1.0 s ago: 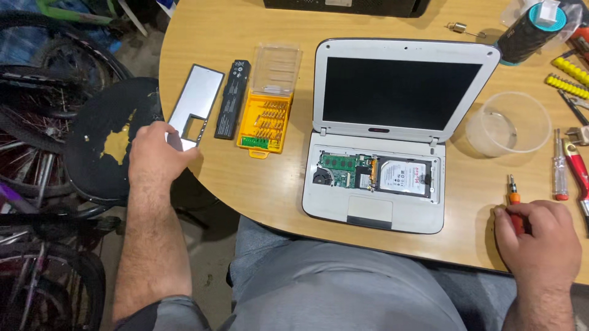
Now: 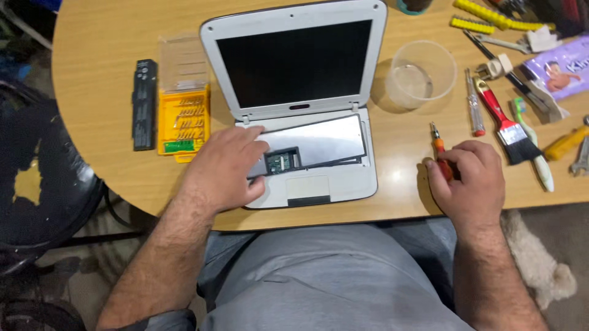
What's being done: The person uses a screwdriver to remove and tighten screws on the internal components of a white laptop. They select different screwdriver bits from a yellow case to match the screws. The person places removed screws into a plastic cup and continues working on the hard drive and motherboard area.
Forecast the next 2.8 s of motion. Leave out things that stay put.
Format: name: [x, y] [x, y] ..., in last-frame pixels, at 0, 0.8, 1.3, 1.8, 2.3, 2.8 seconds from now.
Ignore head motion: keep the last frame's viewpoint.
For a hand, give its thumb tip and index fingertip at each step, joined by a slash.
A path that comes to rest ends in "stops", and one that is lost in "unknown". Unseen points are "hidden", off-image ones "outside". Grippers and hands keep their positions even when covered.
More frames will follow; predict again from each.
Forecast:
silver metal cover plate with black rim: [308, 147] [300, 150] [298, 151] [302, 148] [301, 149] [296, 139]
left hand: [261, 185]/[265, 150] [251, 177]/[264, 155] [251, 171]/[246, 151] [253, 173]/[254, 156] [252, 173]/[252, 155] [336, 197]/[348, 153]
right hand: [431, 160]/[443, 155] [414, 166]/[424, 160] [343, 180]/[348, 166] [345, 179]/[349, 158] stops

